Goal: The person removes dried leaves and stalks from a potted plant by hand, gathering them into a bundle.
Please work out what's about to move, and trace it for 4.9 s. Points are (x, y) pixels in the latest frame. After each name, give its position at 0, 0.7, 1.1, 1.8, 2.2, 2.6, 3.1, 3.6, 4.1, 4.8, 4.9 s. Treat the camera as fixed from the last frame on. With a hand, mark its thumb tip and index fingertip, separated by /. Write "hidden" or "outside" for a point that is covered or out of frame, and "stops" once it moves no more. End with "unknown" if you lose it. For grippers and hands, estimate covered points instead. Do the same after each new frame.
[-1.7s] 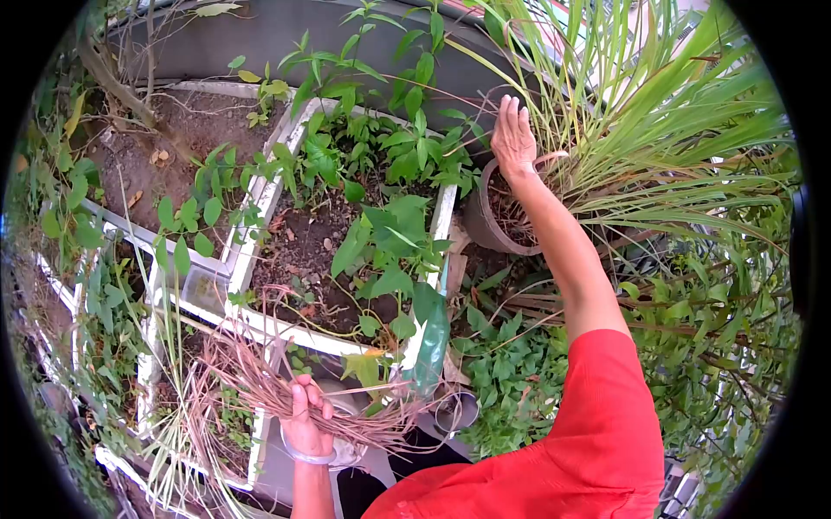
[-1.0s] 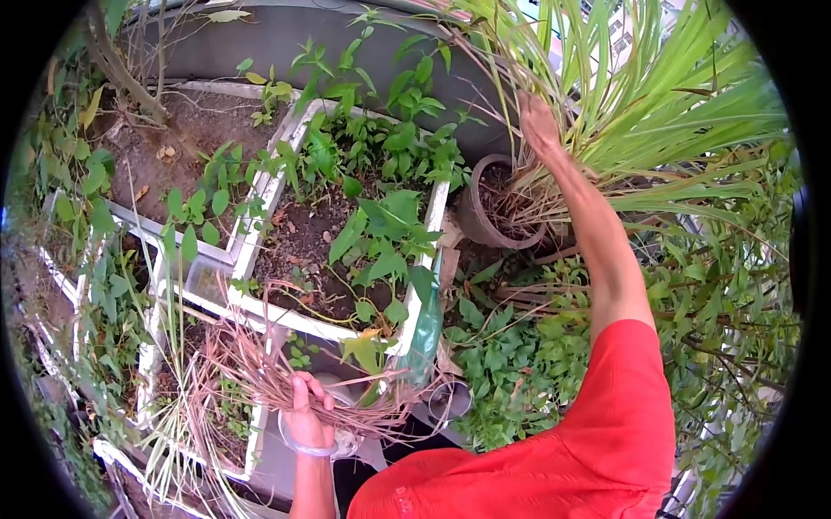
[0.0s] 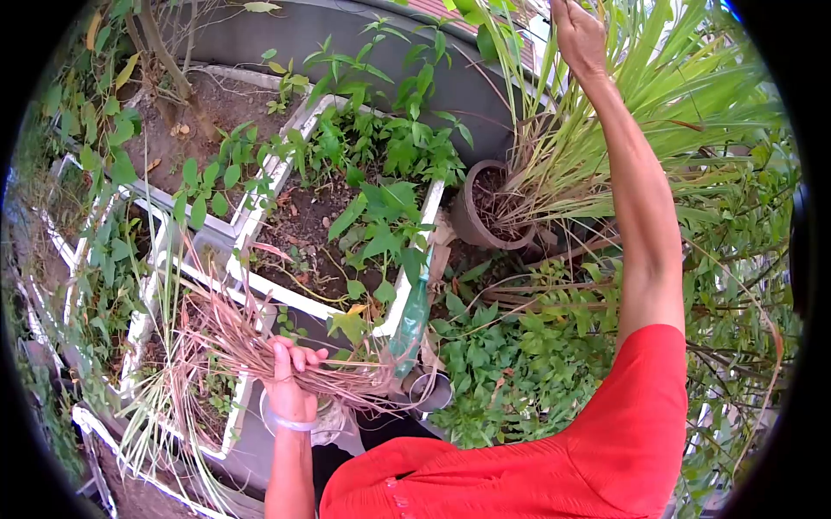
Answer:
bundle of dried leaves and stalks: (283, 363) (193, 459) (225, 480) (251, 350) (264, 320) (282, 308) (297, 305) (276, 340) (261, 335) (221, 348) (221, 343)
left hand: (276, 345)/(288, 347) (174, 448)/(187, 407) (215, 470)/(214, 438) (251, 330)/(263, 337) (266, 306)/(277, 315) (281, 295)/(291, 305) (299, 291)/(309, 300) (277, 324)/(289, 332) (270, 309)/(275, 308) (224, 319)/(245, 306) (224, 317)/(245, 297)
right hand: outside/(563, 23) (134, 393)/(177, 419) (189, 469)/(209, 451) (469, 199)/(469, 197) (497, 170)/(504, 171) (498, 151)/(499, 147) (498, 138)/(504, 137) (477, 139)/(490, 150) (393, 153)/(416, 163) (267, 170)/(301, 208) (241, 207)/(268, 243)

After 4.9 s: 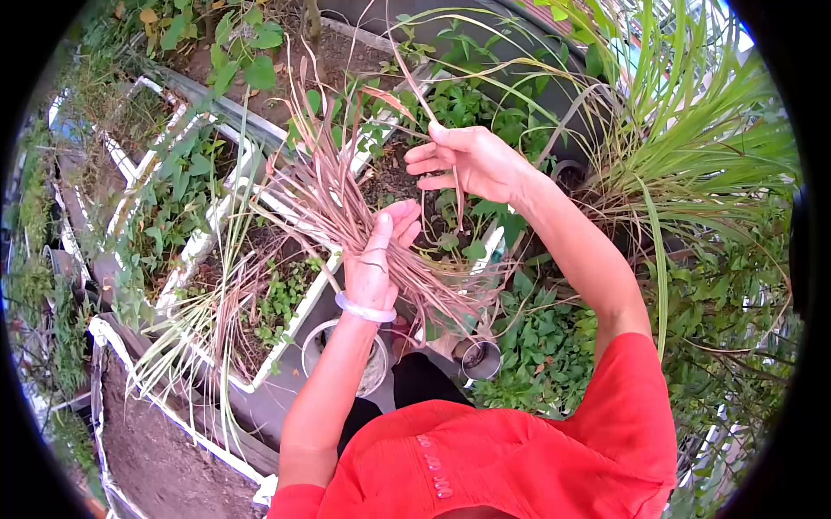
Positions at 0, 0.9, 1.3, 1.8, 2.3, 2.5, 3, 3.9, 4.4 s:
bundle of dried leaves and stalks: (364, 241) (279, 279) (309, 285) (350, 292) (426, 273) (448, 270) (371, 277) (458, 272) (473, 273)
left hand: (383, 213)/(400, 204) (257, 247)/(268, 252) unknown
right hand: (435, 123)/(456, 157) (583, 224)/(580, 226) (621, 200)/(629, 193) (586, 223)/(588, 222) (560, 194)/(565, 195) (501, 243)/(499, 243) (627, 236)/(639, 234) (563, 261)/(554, 263) (517, 267)/(508, 259)

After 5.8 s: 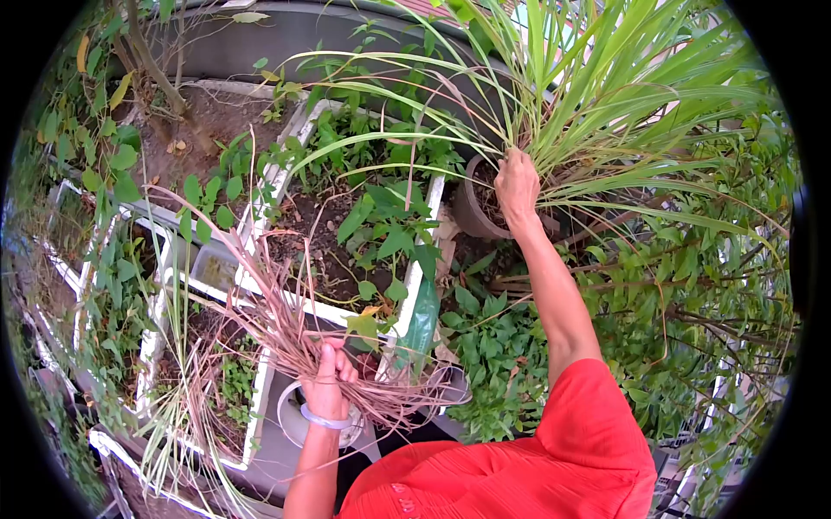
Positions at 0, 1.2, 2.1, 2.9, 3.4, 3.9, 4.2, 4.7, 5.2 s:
bundle of dried leaves and stalks: (319, 363) (333, 359) (340, 342) (301, 360) (298, 366) (318, 358) (345, 352) (353, 345) (341, 355)
left hand: (325, 344)/(337, 347) (339, 340)/(351, 340) (349, 324)/(361, 320) (286, 336)/(299, 342) (283, 340)/(297, 345) (312, 337)/(324, 344) (355, 330)/(364, 323) (351, 321)/(366, 332) (349, 331)/(360, 336)
right hand: (506, 162)/(510, 152) (508, 186)/(517, 193) (427, 293)/(438, 302) (581, 209)/(582, 210) (604, 246)/(594, 241) (572, 232)/(566, 254) (573, 248)/(566, 277) (475, 268)/(492, 251) (532, 235)/(528, 243)

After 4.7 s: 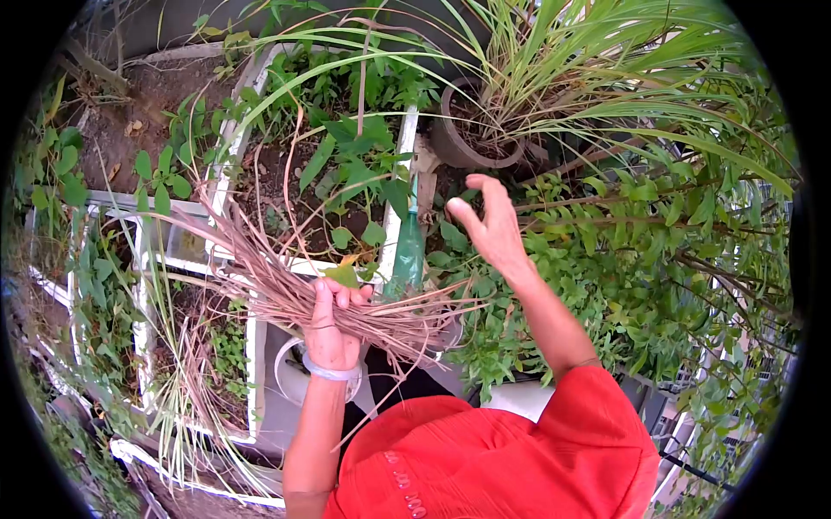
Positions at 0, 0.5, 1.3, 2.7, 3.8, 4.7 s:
bundle of dried leaves and stalks: (322, 309) (311, 322) (313, 315) (254, 373) (201, 407) (223, 343)
left hand: (316, 281)/(335, 291) (316, 292)/(330, 296) (307, 288)/(328, 288) (232, 353)/(250, 350) (157, 392)/(168, 386) (239, 329)/(240, 320)
right hand: (456, 204)/(475, 182) (520, 164)/(516, 172) (423, 234)/(422, 217) (592, 97)/(578, 103) outside (398, 251)/(397, 246)

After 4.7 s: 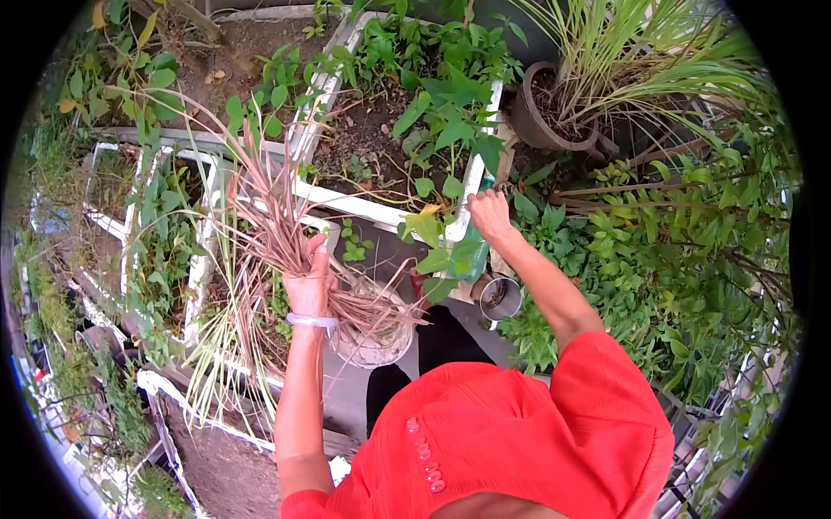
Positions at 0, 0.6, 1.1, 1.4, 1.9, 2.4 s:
bundle of dried leaves and stalks: (299, 259) (396, 242) (362, 229) (336, 252) (322, 257) (349, 246)
left hand: (320, 246)/(321, 240) (401, 212)/(413, 213) (361, 212)/(370, 227) (332, 231)/(342, 243) (320, 242)/(330, 251) (345, 230)/(357, 241)
right hand: (476, 208)/(475, 204) (455, 270)/(461, 274) (538, 144)/(551, 137) (541, 130)/(550, 127) (511, 94)/(521, 99) (509, 96)/(510, 92)

